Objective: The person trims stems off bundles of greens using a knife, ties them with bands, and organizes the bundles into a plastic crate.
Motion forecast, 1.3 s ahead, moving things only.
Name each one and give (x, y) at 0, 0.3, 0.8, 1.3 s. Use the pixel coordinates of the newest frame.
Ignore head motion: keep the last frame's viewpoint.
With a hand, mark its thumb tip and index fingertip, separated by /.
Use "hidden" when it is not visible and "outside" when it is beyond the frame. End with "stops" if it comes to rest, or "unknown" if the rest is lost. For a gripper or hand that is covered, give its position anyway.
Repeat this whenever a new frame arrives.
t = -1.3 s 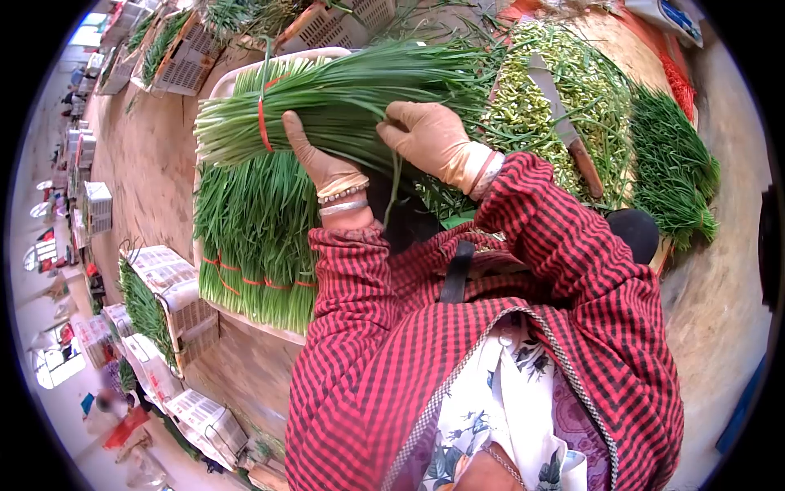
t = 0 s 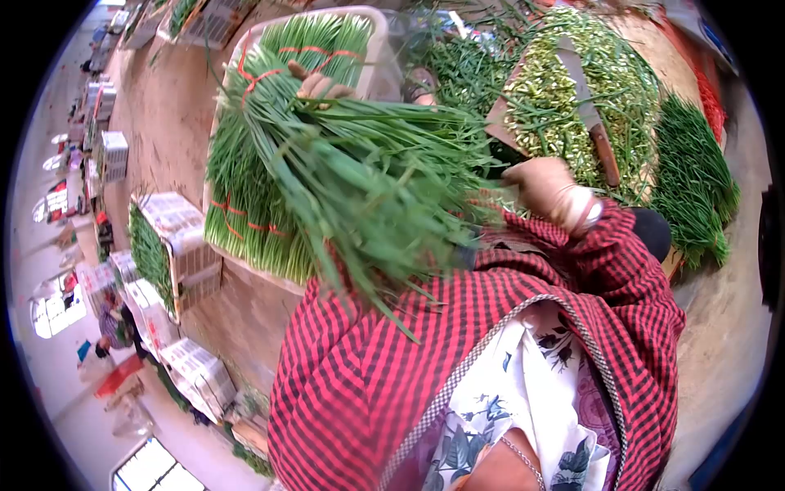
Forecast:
left hand: (279, 113)/(283, 72) (278, 108)/(285, 71) (300, 96)/(304, 102) (289, 101)/(291, 99)
right hand: (511, 189)/(512, 182) (544, 118)/(532, 131) (430, 190)/(437, 190) (434, 216)/(419, 201)

